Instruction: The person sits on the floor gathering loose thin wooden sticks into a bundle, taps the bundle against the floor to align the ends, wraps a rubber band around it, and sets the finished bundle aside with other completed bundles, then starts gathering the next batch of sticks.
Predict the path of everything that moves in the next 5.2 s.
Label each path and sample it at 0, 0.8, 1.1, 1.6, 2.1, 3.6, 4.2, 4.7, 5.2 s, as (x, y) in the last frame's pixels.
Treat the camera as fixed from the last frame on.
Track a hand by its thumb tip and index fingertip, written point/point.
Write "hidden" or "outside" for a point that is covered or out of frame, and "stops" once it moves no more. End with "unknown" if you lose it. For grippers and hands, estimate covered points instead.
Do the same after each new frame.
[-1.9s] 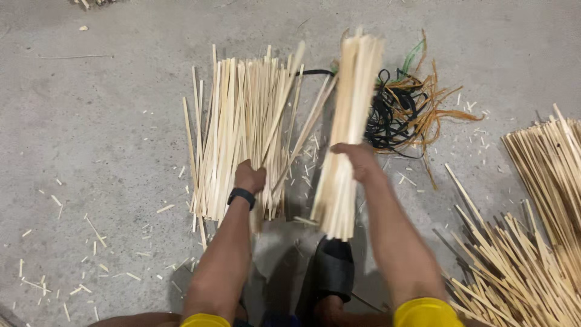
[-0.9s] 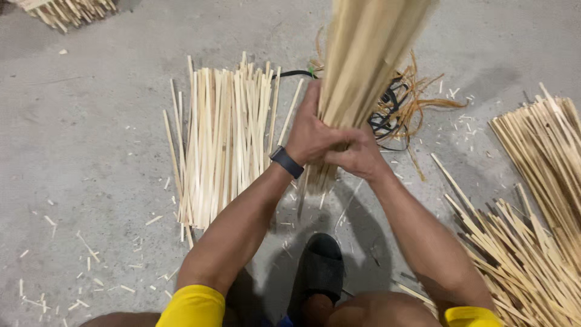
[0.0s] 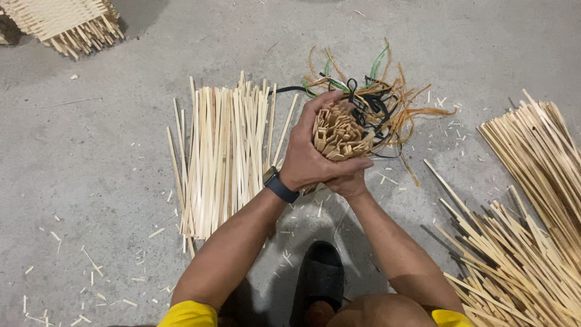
bundle of thin wooden sticks: (340, 134) (356, 136) (358, 147) (355, 152) (355, 148) (353, 172) (358, 148) (328, 156) (334, 164)
white plastic tie strip: hidden hidden hidden hidden hidden (332, 140) (302, 176) (312, 171) (342, 172)
left hand: (364, 165)/(335, 96) (343, 198)/(342, 175) (347, 194)/(346, 178) (352, 198)/(344, 187) (360, 185)/(353, 181) (316, 190)/(311, 182) (303, 201)/(315, 196) (319, 182)/(319, 175) (336, 189)/(309, 167)
right hand: (314, 172)/(326, 137) (348, 126)/(348, 116) (345, 136)/(340, 134) (343, 138)/(339, 139) (344, 136)/(348, 130) (329, 162)/(327, 164) (332, 180)/(327, 182) (330, 174)/(330, 175) (328, 169)/(342, 156)

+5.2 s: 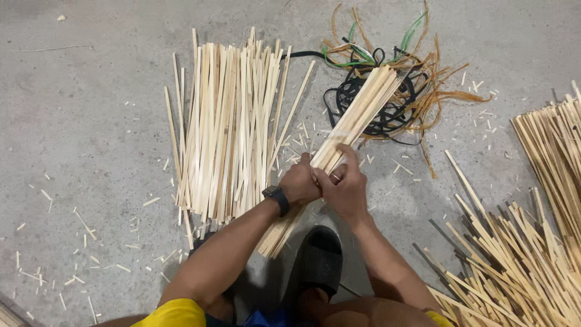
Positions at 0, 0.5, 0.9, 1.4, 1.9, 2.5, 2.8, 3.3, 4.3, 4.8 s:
bundle of thin wooden sticks: (327, 161) (334, 158) (336, 161) (343, 164) (338, 166) (329, 165) stops
white plastic tie strip: (334, 173) (327, 160) (329, 155) (327, 162) (325, 176) (316, 173) (321, 177) (326, 178) (320, 177) (316, 184)
left hand: (326, 186)/(302, 156) (325, 190)/(315, 157) (331, 186)/(317, 162) (326, 194)/(332, 173) (329, 192)/(318, 181) (319, 183)/(312, 179) (319, 178)/(320, 173) (322, 176)/(321, 175) (300, 167)/(304, 169) (301, 164)/(305, 167)
right hand: (318, 168)/(337, 153) (322, 162)/(321, 154) (324, 166)/(323, 161) (331, 170)/(333, 183) (331, 188)/(331, 194) (321, 174)/(322, 183) (326, 170)/(322, 173) (332, 178)/(330, 179) (333, 179)/(332, 179) (329, 182)/(327, 181)

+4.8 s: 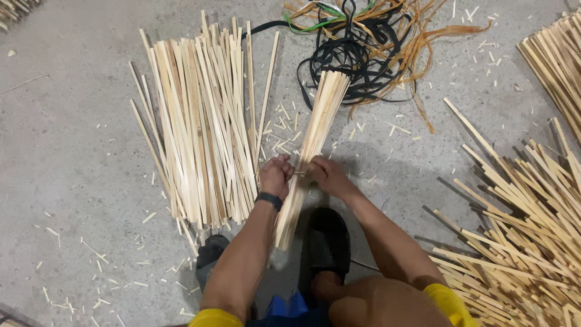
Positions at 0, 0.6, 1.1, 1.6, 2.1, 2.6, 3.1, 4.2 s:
bundle of thin wooden sticks: (309, 159) (309, 159) (309, 159) (309, 159) (309, 159) (309, 159) (326, 165) (260, 180)
white plastic tie strip: (300, 173) (307, 168) (304, 170) (302, 161) (298, 167) (295, 174) (316, 186) hidden
left hand: (282, 154)/(287, 157) (303, 172)/(307, 164) (303, 170)/(302, 170) (298, 171)/(297, 166) (289, 174)/(292, 165) (287, 175)/(279, 176) (310, 217)/(302, 196) (288, 200)/(282, 163)
right hand: (311, 169)/(310, 167) (309, 166)/(307, 176) (307, 172)/(309, 169) (305, 165)/(299, 158) (304, 168)/(301, 164) (309, 173)/(311, 169) (338, 123)/(333, 115) (210, 232)/(215, 178)

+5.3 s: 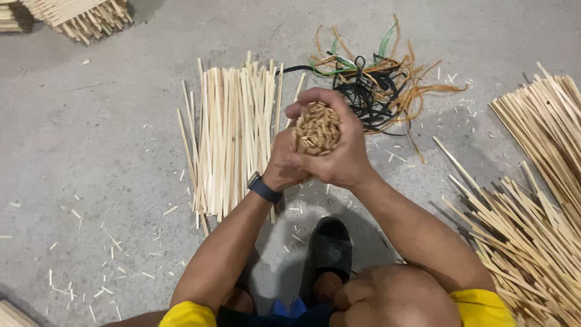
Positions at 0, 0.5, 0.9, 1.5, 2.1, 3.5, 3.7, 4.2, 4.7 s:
bundle of thin wooden sticks: (316, 132) (302, 127) (359, 138) (264, 128) (253, 152) (249, 182) (252, 187) (233, 166) (227, 160)
white plastic tie strip: hidden hidden hidden hidden hidden hidden (225, 194) (205, 174) (201, 171)
black rubber band strip: hidden hidden hidden (331, 124) (335, 174) (294, 157) (308, 178) (292, 155) (281, 138)
left hand: (328, 156)/(326, 131) (323, 149)/(320, 126) (355, 181)/(362, 143) (270, 141)/(262, 126) (259, 162)/(251, 154) (293, 158)/(282, 150) (304, 181)/(298, 172) (292, 162)/(283, 149) (281, 144)/(269, 135)
right hand: (282, 161)/(302, 100) (300, 156)/(322, 128) (333, 140)/(350, 106) (329, 125)/(333, 121) (357, 214)/(362, 212) (312, 177)/(308, 179) (335, 149)/(322, 161) (314, 177)/(305, 178) (315, 189)/(315, 199)

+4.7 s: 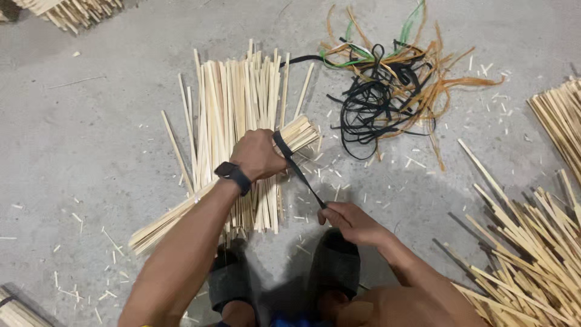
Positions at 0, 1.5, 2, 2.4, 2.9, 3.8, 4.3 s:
bundle of thin wooden sticks: (227, 184) (275, 210) (289, 248) (280, 230) (294, 233) (295, 227) (291, 222)
black rubber band strip: (289, 154) (313, 188) (339, 218) (327, 193) (330, 204) (328, 194) (325, 191)
left hand: (288, 166)/(274, 154) (315, 191)/(308, 175) (343, 233)/(323, 211) (334, 203)/(321, 184) (331, 217)/(328, 195) (332, 202)/(326, 187) (308, 188)/(318, 181)
right hand: (326, 215)/(326, 224) (344, 222)/(345, 217) (350, 185)/(340, 187) (346, 211)/(341, 209) (347, 223)/(348, 220) (338, 210)/(343, 213) (327, 217)/(333, 207)

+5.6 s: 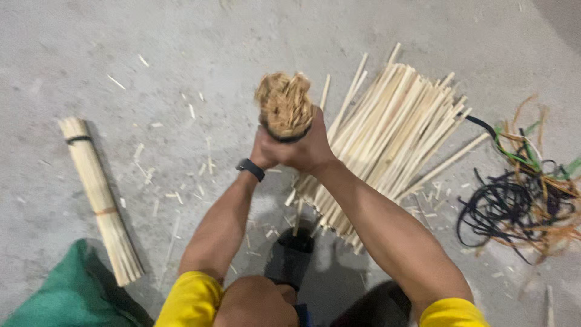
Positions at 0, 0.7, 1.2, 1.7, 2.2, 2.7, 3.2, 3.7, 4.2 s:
bundle of thin wooden sticks: (285, 118) (286, 106) (275, 79) (276, 109) (282, 103) (281, 94) (283, 103) (279, 95) (281, 88)
white plastic tie strip: hidden hidden hidden (271, 82) (280, 89) hidden hidden hidden hidden
black rubber band strip: (283, 136) (286, 127) hidden hidden hidden (275, 101) (277, 118) (271, 115) (276, 102)
left hand: (293, 129)/(278, 98) (299, 135)/(277, 106) (290, 133)/(282, 111) (291, 112)/(291, 109) (309, 127)/(296, 115) (296, 142)/(292, 125) (289, 144)/(286, 133) (285, 143)/(281, 131) (288, 138)/(276, 116)
right hand: (254, 136)/(258, 108) (258, 135)/(271, 101) (275, 140)/(304, 79) (281, 184)/(282, 171) (272, 186)/(283, 165) (256, 130)/(270, 85) (254, 136)/(261, 109) (262, 142)/(275, 105) (254, 145)/(270, 81)

